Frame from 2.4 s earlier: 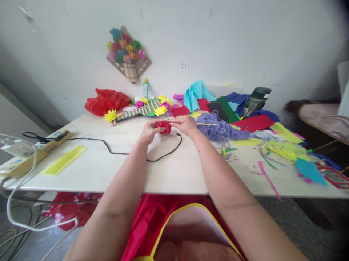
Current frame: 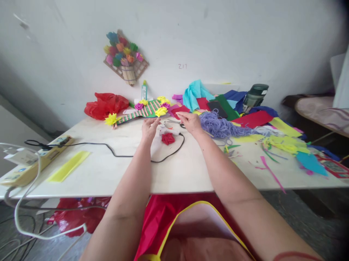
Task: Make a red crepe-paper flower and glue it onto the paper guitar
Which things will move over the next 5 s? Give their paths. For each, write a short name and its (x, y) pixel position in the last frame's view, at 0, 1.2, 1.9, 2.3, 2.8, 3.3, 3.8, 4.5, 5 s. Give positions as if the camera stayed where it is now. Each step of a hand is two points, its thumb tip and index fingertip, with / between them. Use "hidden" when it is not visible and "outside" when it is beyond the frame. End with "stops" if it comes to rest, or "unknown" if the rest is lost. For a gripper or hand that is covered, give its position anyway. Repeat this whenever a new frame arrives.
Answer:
thin wooden stick: (174, 122) (168, 122) stops
left hand: (160, 119)/(161, 124) (167, 120)/(166, 123) (166, 120)/(165, 122) (166, 121)/(166, 122) (167, 120)/(167, 121) (167, 120)/(166, 123) (167, 120)/(166, 121) (165, 119)/(165, 122) (160, 117)/(159, 120)
right hand: (178, 117)/(174, 115) (171, 124)/(171, 124) (170, 123)/(170, 125) (170, 123)/(169, 126) (170, 123)/(172, 124) (170, 123)/(171, 125) (171, 123)/(171, 124) (168, 122)/(168, 126) (169, 120)/(168, 126)

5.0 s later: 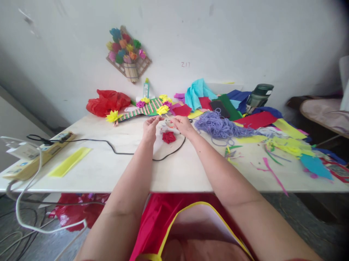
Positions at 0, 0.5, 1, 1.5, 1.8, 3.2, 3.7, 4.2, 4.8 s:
thin wooden stick: (167, 120) (179, 114) (178, 117) (174, 119) (172, 121) (166, 122) stops
left hand: (161, 115)/(160, 118) (137, 114)/(138, 119) (146, 123)/(147, 123) (161, 120)/(160, 120) (167, 122)/(167, 120) (163, 117)/(165, 121) (167, 120)/(167, 120) (167, 122)/(167, 123) (168, 121)/(166, 123)
right hand: (171, 118)/(169, 125) (179, 114)/(178, 120) (179, 118)/(178, 120) (174, 121)/(173, 121) (172, 123)/(171, 126) stops

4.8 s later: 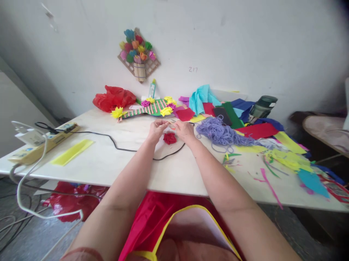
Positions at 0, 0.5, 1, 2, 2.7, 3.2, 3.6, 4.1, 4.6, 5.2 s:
thin wooden stick: (172, 123) (173, 121) (174, 123) (174, 122) (172, 122) (179, 119) (181, 120) (192, 114) (189, 118) (177, 129)
left hand: (171, 122)/(169, 124) (169, 121)/(169, 119) (171, 123)/(172, 122) (172, 123)/(172, 122) (171, 123)/(168, 125) (173, 124)/(170, 126) (175, 126)/(170, 125) (170, 122)/(169, 122) (167, 130)/(169, 129) (169, 138)/(171, 135)
right hand: (174, 124)/(174, 127) (174, 122)/(173, 127) (174, 124)/(176, 131) (175, 124)/(174, 126) (171, 123)/(169, 126) (173, 121)/(176, 128) (171, 123)/(176, 126) (189, 115)/(187, 122) (188, 122)/(188, 124) (179, 139)/(177, 137)

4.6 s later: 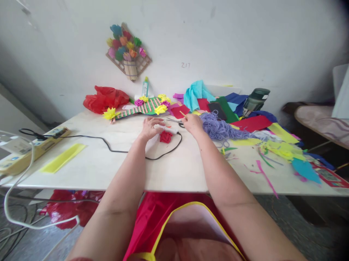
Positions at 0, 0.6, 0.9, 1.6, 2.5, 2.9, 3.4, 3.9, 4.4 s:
red crepe-paper flower: (166, 137) (166, 138) (167, 139) (169, 134) (168, 130) (166, 129) (164, 127) (163, 123) (165, 127)
thin wooden stick: (184, 115) (172, 127) (171, 128) (175, 122) (175, 119) (175, 118) (177, 115) (175, 122) (177, 116)
left hand: (162, 129)/(164, 127) (164, 137)/(166, 134) (164, 137)/(166, 135) (166, 135)/(167, 124) (167, 129)/(165, 119) (166, 128)/(163, 119) (163, 125)/(159, 117) (163, 124)/(157, 113) (165, 126)/(160, 116)
right hand: (183, 119)/(183, 121) (175, 137)/(172, 135) (172, 136)/(171, 133) (172, 129)/(171, 130) (171, 125)/(171, 127) (172, 124)/(173, 127) (173, 122)/(173, 122) (168, 128)/(169, 127) (168, 118)/(171, 122)

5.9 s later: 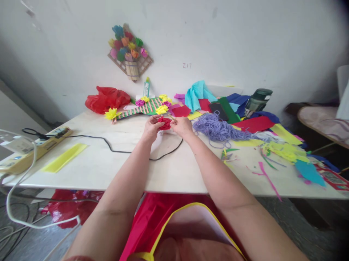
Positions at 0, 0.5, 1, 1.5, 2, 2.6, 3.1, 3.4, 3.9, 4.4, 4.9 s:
red crepe-paper flower: (165, 124) (165, 125) (164, 124) (163, 122) (158, 119) (165, 123) (167, 124) (166, 124) (163, 123) (156, 119) (158, 120)
thin wooden stick: (174, 119) (175, 116) (173, 117) (174, 117) (177, 119) (180, 115) (176, 117) (180, 116) (181, 114) (187, 113) (179, 114)
left hand: (165, 123)/(160, 117) (165, 125)/(161, 118) (165, 123)/(161, 117) (164, 122)/(159, 116) (158, 119)/(153, 115) (166, 124)/(162, 116) (168, 126)/(164, 117) (164, 123)/(160, 117) (162, 122)/(159, 117) (156, 119)/(152, 116) (157, 120)/(153, 116)
right hand: (172, 123)/(171, 124) (172, 121)/(171, 121) (170, 125)/(171, 125) (169, 124)/(172, 123) (171, 124)/(174, 127) (174, 119)/(174, 121) (173, 121)/(172, 122) (175, 117)/(177, 124) (179, 121)/(176, 120) (185, 117)/(184, 119) (176, 116)/(178, 123)

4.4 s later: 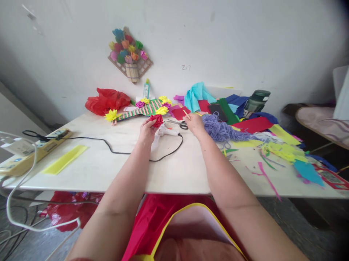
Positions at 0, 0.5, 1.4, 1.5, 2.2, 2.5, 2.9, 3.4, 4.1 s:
red crepe-paper flower: (156, 120) (158, 121) (159, 123) (159, 123) (157, 120) (156, 120) (157, 120) (160, 121) (162, 126)
thin wooden stick: (187, 115) (179, 116) (174, 121) (174, 121) (170, 122) stops
left hand: (156, 120)/(152, 118) (157, 121)/(154, 118) (158, 122)/(157, 119) (159, 122)/(157, 119) (157, 121)/(152, 117) (157, 120)/(153, 116) (158, 120)/(154, 116) (159, 117)/(156, 117) (162, 123)/(157, 119)
right hand: (185, 118)/(184, 120) (177, 117)/(178, 124) (175, 121)/(175, 124) (175, 121)/(175, 124) (172, 125)/(171, 127) (171, 125)/(171, 128) (171, 125)/(170, 128) (172, 125)/(172, 126) (172, 125)/(173, 126)

